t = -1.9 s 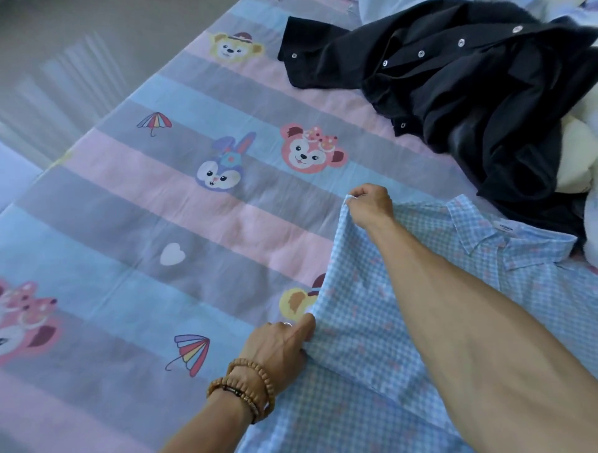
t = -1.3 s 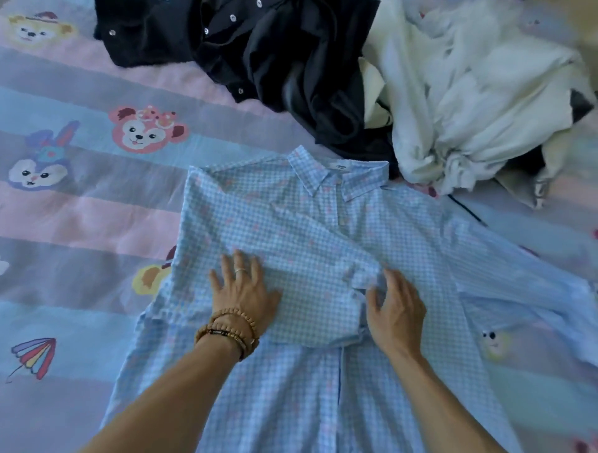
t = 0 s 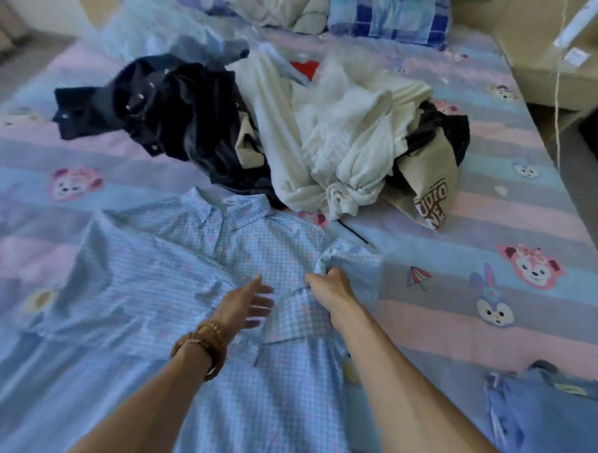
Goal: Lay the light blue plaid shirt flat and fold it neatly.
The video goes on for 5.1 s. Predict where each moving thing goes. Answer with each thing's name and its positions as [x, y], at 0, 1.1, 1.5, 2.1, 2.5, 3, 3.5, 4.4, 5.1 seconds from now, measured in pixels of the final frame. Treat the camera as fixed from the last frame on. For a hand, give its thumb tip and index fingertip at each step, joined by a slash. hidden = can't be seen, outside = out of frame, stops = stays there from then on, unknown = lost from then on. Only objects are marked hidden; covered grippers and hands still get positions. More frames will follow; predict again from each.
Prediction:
light blue plaid shirt: [215, 327] [186, 340] [204, 331] [203, 337] [186, 342] [141, 352] [165, 362] [230, 362] [235, 327]
left hand: [266, 275]/[275, 293] [209, 298]/[196, 284] [312, 370]/[322, 321] [289, 331]/[274, 316] [207, 320]/[184, 300] [19, 414]/outside outside [222, 451]/outside [212, 295]/[163, 278]
right hand: [309, 279]/[314, 283] [272, 250]/[273, 237] [322, 246]/[328, 241] [293, 279]/[291, 253] [260, 267]/[268, 243] [91, 289]/[42, 285] [113, 279]/[98, 282] [216, 265]/[198, 247] [184, 214]/[176, 209]

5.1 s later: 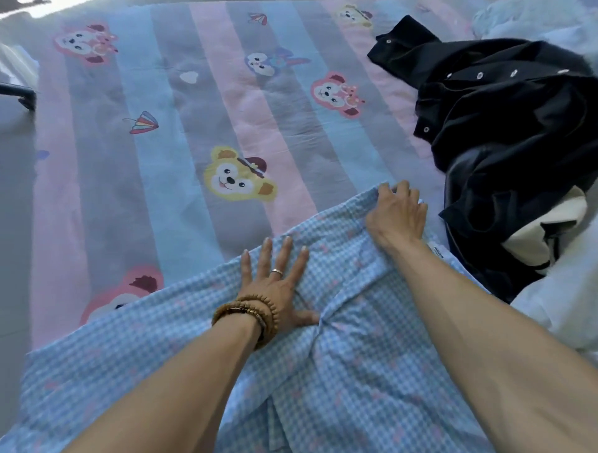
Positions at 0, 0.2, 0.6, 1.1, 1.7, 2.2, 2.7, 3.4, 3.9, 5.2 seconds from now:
light blue plaid shirt: [299, 364] [297, 349] [298, 341] [278, 368] outside outside outside outside [247, 438] [253, 352]
left hand: [319, 310]/[304, 244] [318, 313]/[303, 245] [318, 314]/[304, 245] [293, 312]/[281, 257] [53, 400]/[50, 333] outside outside outside outside [154, 362]/[123, 382]
right hand: [383, 211]/[382, 199] [386, 197]/[382, 181] [400, 187]/[395, 186] [281, 259]/[299, 228] [35, 447]/[93, 358] outside/[120, 378] outside outside [395, 395]/[386, 378] [325, 354]/[369, 339]

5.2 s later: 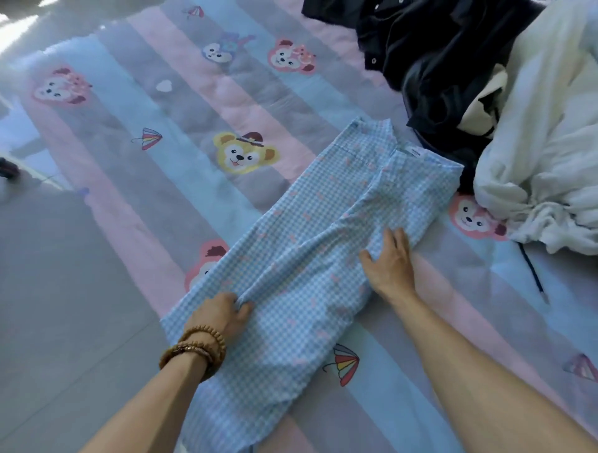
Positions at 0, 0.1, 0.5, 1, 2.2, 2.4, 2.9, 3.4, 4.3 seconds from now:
light blue plaid shirt: [313, 266] [302, 270] [280, 286] [277, 298] [228, 321] [290, 275] [318, 255] [317, 248] [303, 264]
left hand: [249, 297]/[235, 316] [233, 312]/[220, 323] [188, 379]/[169, 375] [186, 358]/[185, 352] [158, 280]/[164, 281] [255, 207]/[241, 219] [296, 192]/[278, 208] [198, 274]/[202, 282] [190, 275]/[184, 285]
right hand: [363, 249]/[388, 230] [349, 270]/[387, 251] [280, 418]/[272, 407] [235, 450]/[223, 452] [312, 432]/[305, 436] [381, 304]/[367, 314] [387, 253]/[380, 265] [317, 365]/[310, 381] [310, 398]/[305, 397]

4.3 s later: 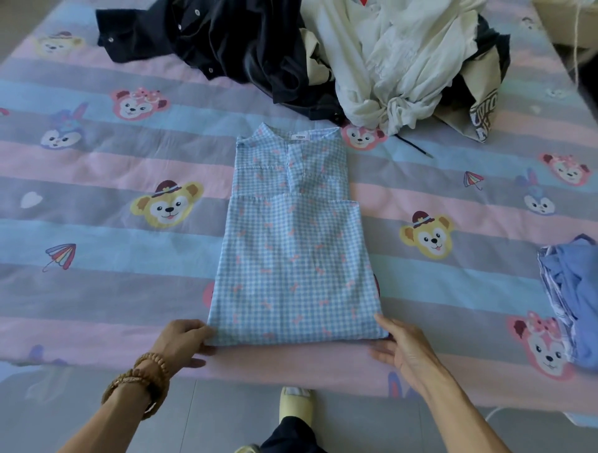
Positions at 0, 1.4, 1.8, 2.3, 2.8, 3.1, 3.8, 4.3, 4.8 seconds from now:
light blue plaid shirt: [293, 243] [297, 225] [298, 174] [292, 186] [293, 174] [295, 177] [296, 183] [294, 176] [296, 183]
left hand: [216, 325]/[217, 337] [207, 290]/[219, 284] [226, 131]/[226, 141] [236, 148]/[227, 158] [237, 204]/[235, 219] [224, 203]/[229, 218] [245, 154]/[233, 184] [236, 133]/[225, 136] [278, 199]/[265, 181]
right hand: [370, 319]/[367, 322] [407, 305]/[392, 284] [373, 144]/[369, 149] [348, 148]/[351, 155] [351, 200]/[350, 207] [379, 212]/[376, 211] [352, 153]/[358, 179] [352, 128]/[361, 136] [315, 195]/[321, 179]

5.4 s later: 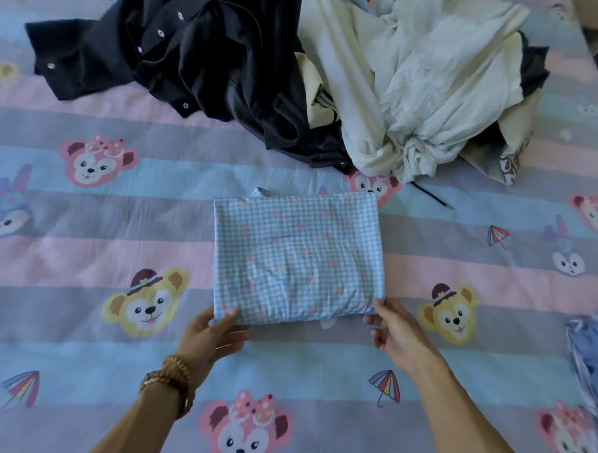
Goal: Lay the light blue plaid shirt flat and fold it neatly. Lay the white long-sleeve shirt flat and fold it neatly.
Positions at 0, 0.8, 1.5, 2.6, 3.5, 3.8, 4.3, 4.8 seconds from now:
light blue plaid shirt: [299, 257] [299, 270] [364, 303] outside outside stops
white long-sleeve shirt: [439, 84] [439, 84] [439, 84] [439, 84] [439, 84] [439, 84] [447, 61] [428, 81]
left hand: [235, 312]/[240, 311] [245, 265]/[214, 267] [298, 272]/[299, 274] outside outside [452, 251]/[443, 250] [375, 157]/[366, 156] [403, 173]/[394, 170]
right hand: [373, 299]/[371, 305] [368, 271]/[374, 275] [414, 284]/[410, 276] outside outside [516, 252]/[530, 211] [481, 67]/[537, 47] [514, 85]/[512, 98]

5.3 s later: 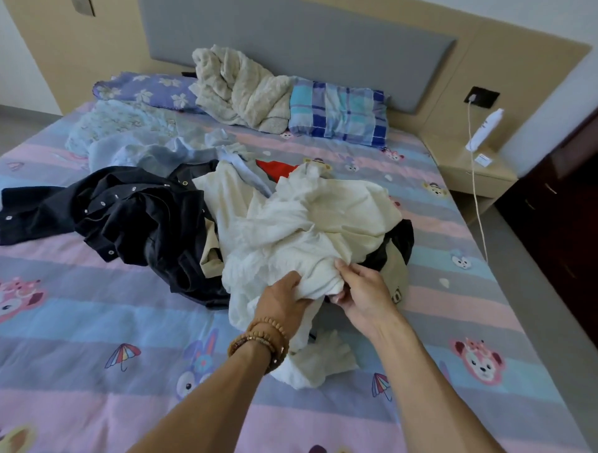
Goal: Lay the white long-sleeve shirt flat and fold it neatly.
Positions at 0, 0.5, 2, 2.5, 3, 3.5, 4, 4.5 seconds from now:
white long-sleeve shirt: [285, 271] [282, 304] hidden hidden hidden outside outside outside
left hand: [315, 294]/[304, 292] [279, 246]/[283, 255] unknown
right hand: [333, 262]/[328, 270] [296, 316]/[279, 286] unknown

